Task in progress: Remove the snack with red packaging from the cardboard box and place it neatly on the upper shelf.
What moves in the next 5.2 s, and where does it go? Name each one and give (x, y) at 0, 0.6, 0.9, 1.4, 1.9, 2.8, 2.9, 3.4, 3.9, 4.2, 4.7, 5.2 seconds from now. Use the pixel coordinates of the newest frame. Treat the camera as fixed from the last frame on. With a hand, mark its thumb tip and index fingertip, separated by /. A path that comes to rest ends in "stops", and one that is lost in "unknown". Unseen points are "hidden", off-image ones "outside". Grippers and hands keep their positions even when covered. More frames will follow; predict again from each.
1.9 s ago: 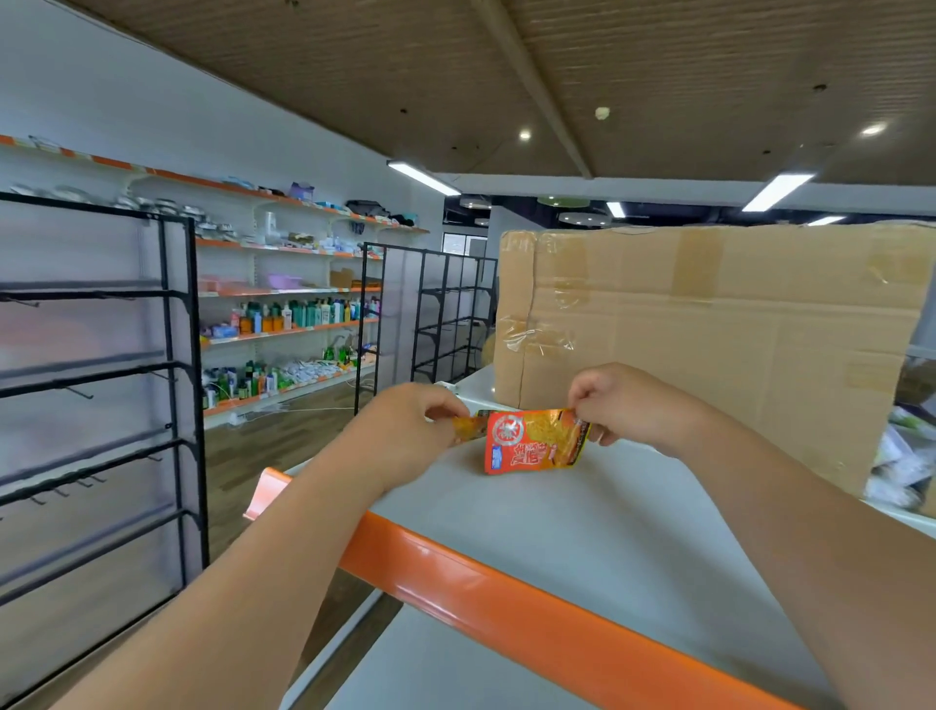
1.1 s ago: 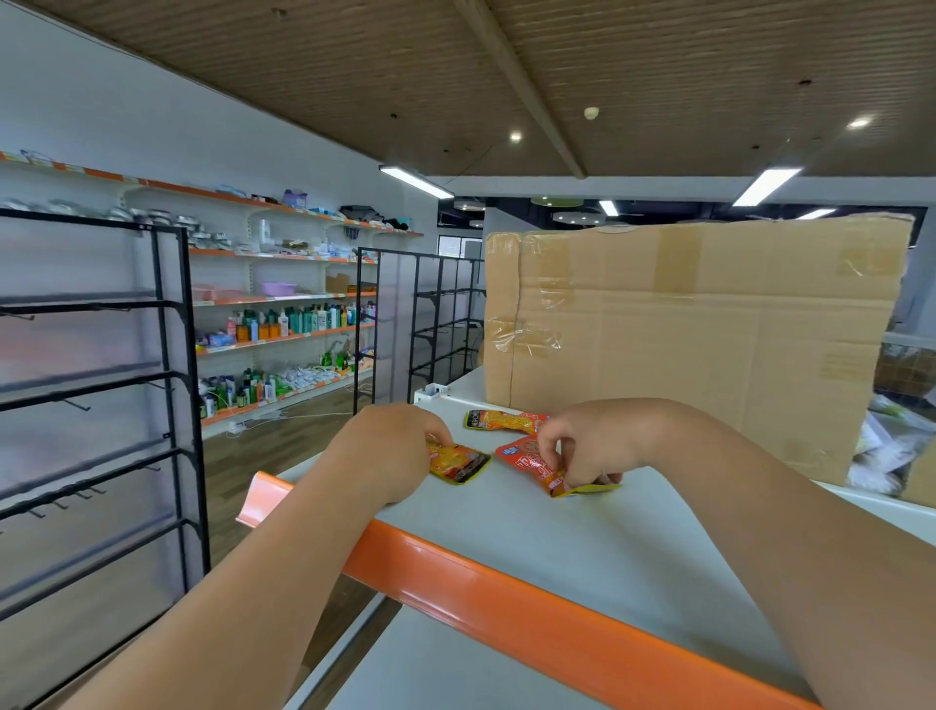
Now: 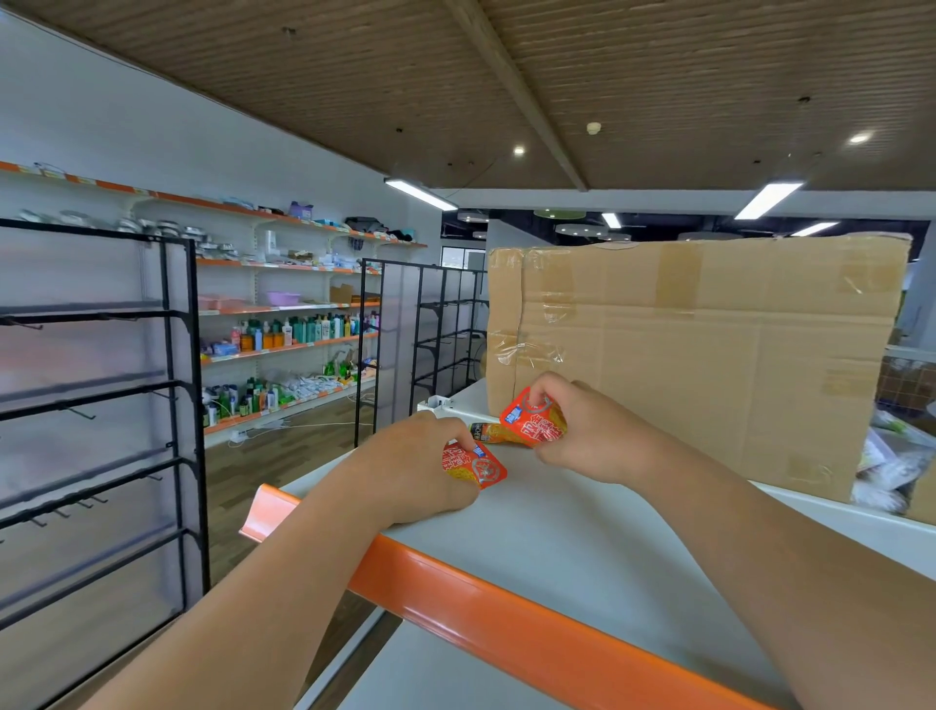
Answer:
red and yellow snack packet: (537, 422) (559, 380) (558, 385) (573, 353) (890, 373) hidden hidden hidden hidden hidden hidden hidden
red and yellow snack packet: (471, 466) (467, 454) (469, 449) (467, 412) (734, 388) hidden hidden hidden hidden hidden hidden hidden
left hand: (481, 486)/(481, 445) (472, 479)/(477, 430) (474, 472)/(478, 423) (483, 432)/(477, 385) (760, 432)/(748, 359) unknown
right hand: (538, 450)/(535, 412) (545, 405)/(556, 359) (545, 417)/(552, 364) (559, 369)/(555, 336) (885, 403)/(914, 342) unknown

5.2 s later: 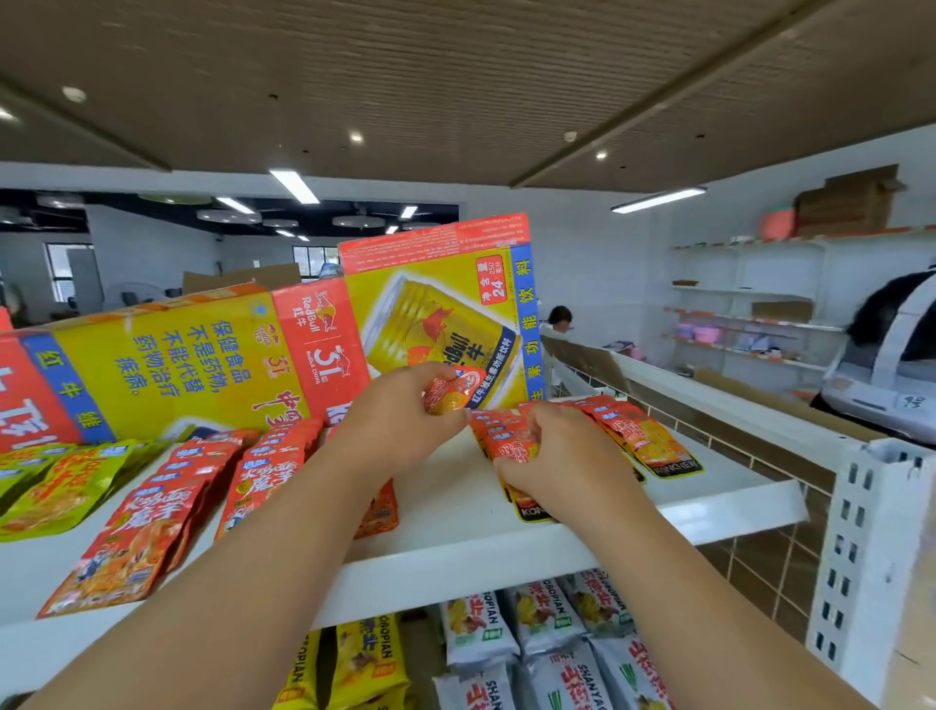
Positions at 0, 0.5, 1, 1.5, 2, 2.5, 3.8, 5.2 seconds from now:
red and yellow snack packet: (512, 447) (512, 449) (521, 461) (530, 475) stops
red and yellow snack packet: (452, 392) (459, 398) (459, 395) (465, 382) (514, 376) (587, 432) (587, 444) (585, 448)
left hand: (471, 405)/(456, 370) (474, 412)/(463, 374) (477, 408)/(465, 367) (468, 393)/(463, 344) (468, 417)/(497, 366) (492, 438)/(516, 414) (532, 504)/(540, 449) (523, 477)/(525, 423)
right hand: (498, 459)/(530, 441) (497, 459)/(528, 439) (509, 414)/(528, 421) (486, 382)/(491, 405) (496, 406)/(514, 366) (575, 440)/(601, 443) (571, 459)/(601, 453) (569, 443)/(586, 422)

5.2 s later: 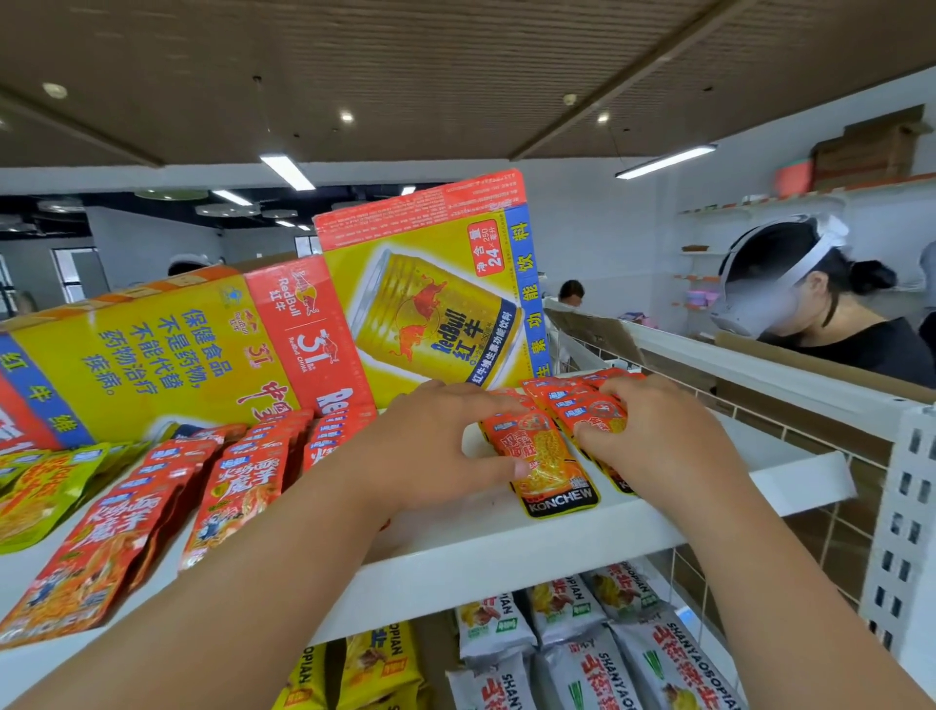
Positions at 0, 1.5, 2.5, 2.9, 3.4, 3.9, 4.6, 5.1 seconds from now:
right hand: (578, 422)/(596, 398) outside outside outside outside outside outside outside

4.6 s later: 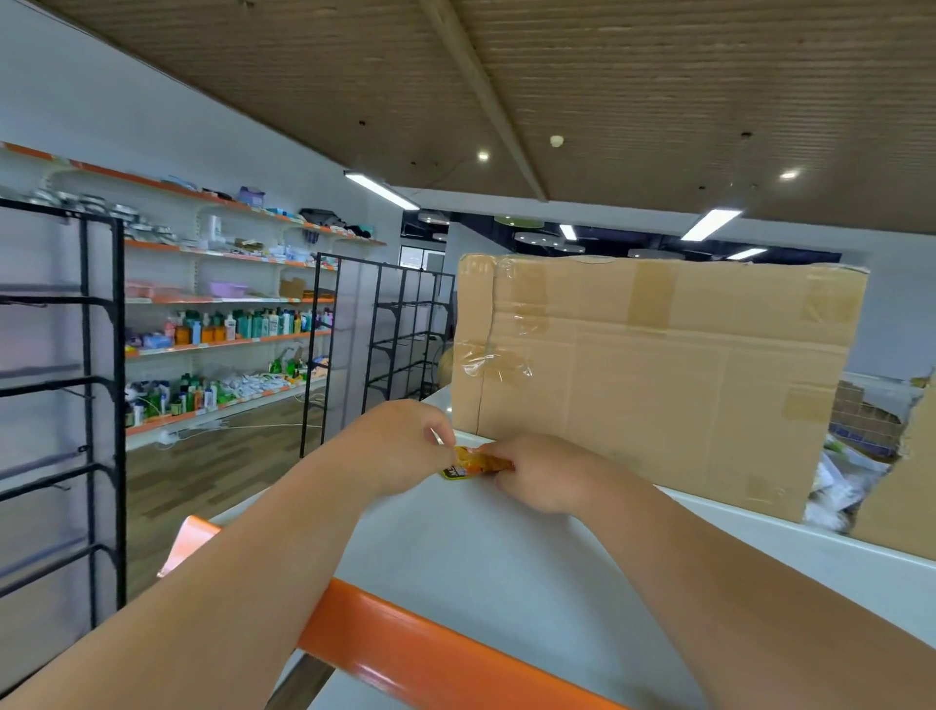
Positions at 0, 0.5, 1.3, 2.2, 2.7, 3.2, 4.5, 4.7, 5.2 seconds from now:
red and yellow snack packet: (477, 464) (506, 485) (546, 486) outside hidden hidden hidden hidden hidden
left hand: (453, 449)/(458, 446) (452, 444)/(459, 439) (474, 460)/(483, 447) outside unknown
right hand: (498, 469)/(474, 468) (481, 455)/(503, 482) (536, 493)/(524, 460) outside unknown

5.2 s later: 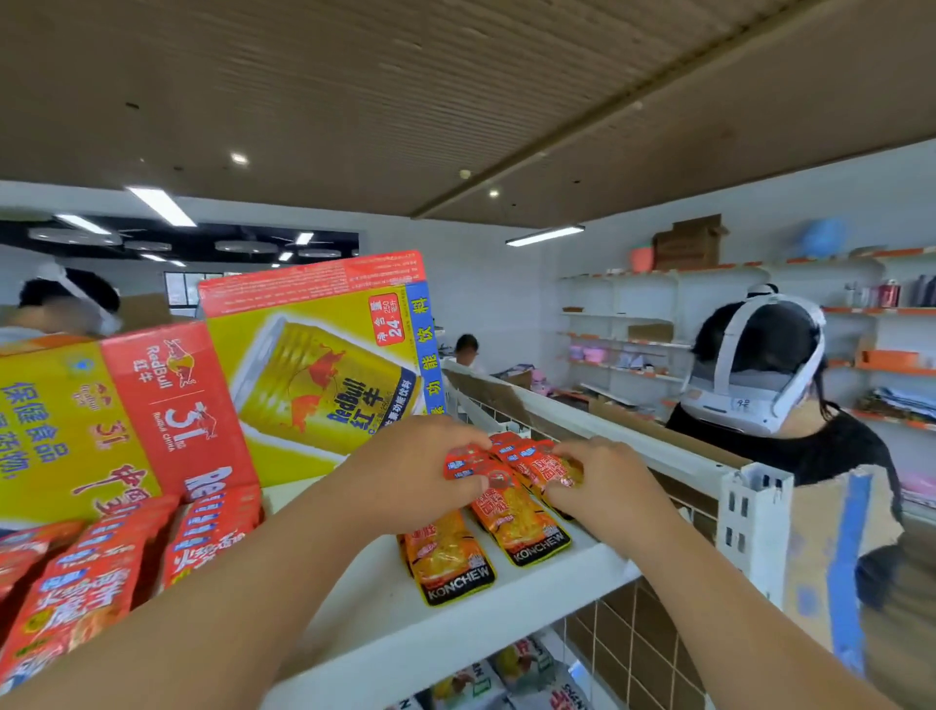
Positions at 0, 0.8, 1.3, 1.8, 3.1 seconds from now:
red and yellow snack packet: (553, 470) (558, 473) (560, 473) (558, 478) (523, 545)
left hand: (490, 473)/(495, 439) (487, 484)/(493, 448) (485, 480)/(491, 448) (489, 486)/(498, 453) outside
right hand: (547, 484)/(546, 445) (538, 489)/(549, 451) (537, 480)/(552, 448) (540, 482)/(552, 452) (177, 587)/(236, 553)

